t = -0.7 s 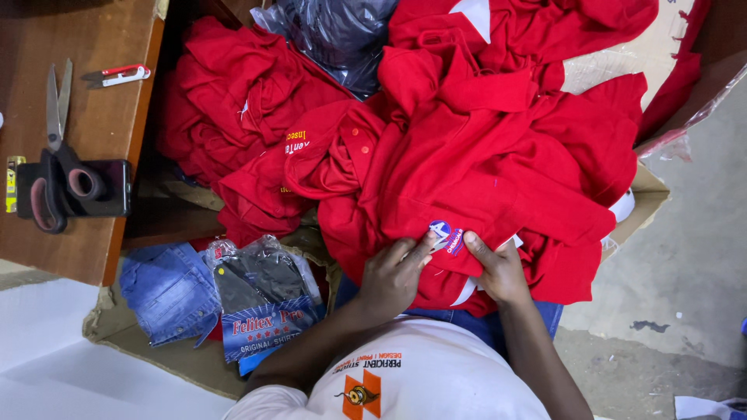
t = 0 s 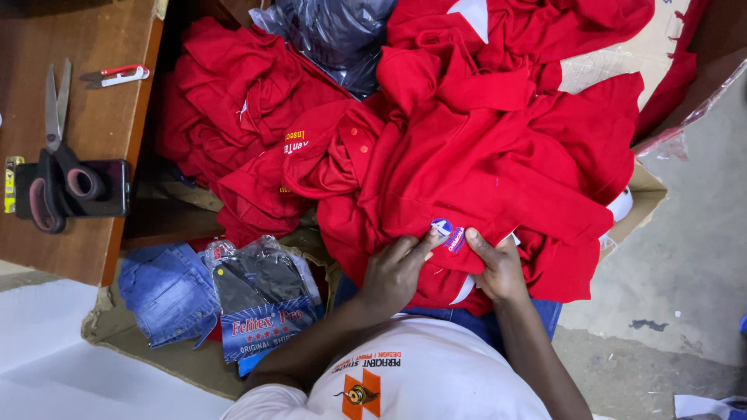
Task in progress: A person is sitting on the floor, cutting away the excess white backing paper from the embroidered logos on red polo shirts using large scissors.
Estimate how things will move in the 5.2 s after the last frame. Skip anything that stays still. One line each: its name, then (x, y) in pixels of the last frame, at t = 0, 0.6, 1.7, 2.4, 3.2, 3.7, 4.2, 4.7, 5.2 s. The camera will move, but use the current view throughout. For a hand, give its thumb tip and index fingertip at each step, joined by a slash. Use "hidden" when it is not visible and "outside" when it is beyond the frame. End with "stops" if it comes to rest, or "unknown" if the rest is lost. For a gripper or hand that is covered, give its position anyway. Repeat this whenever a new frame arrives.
left hand: (430, 254)/(438, 235) (430, 263)/(439, 245) (428, 260)/(439, 240) (430, 254)/(440, 232) (427, 255)/(437, 237) (431, 251)/(440, 232) (437, 275)/(444, 251) stops
right hand: (471, 227)/(470, 206) (478, 223)/(475, 205) (484, 227)/(482, 211) (483, 226)/(483, 208) (482, 226)/(481, 209) (480, 227)/(481, 208) (456, 264)/(463, 247) (452, 263)/(461, 242) (457, 266)/(466, 247)

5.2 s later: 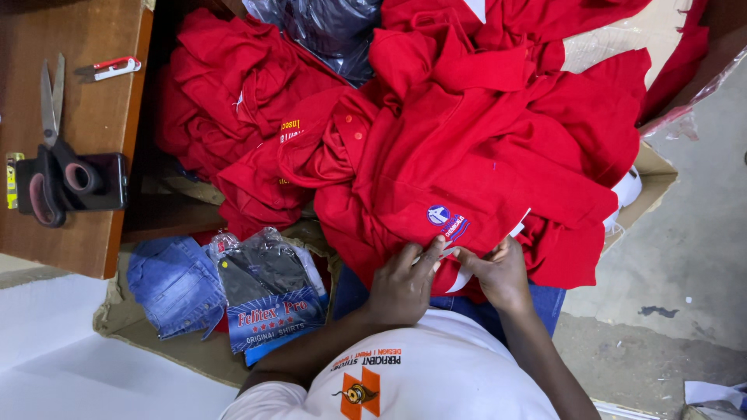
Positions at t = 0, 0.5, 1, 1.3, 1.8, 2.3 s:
left hand: (436, 265)/(445, 243) (435, 264)/(442, 240) (428, 258)/(437, 239) (428, 257)/(436, 239) (426, 254)/(432, 233) (430, 245)/(433, 225)
right hand: (456, 254)/(465, 234) (451, 251)/(460, 232) (446, 249)/(454, 229) (446, 249)/(454, 231) (452, 252)/(460, 234) (449, 244)/(453, 217)

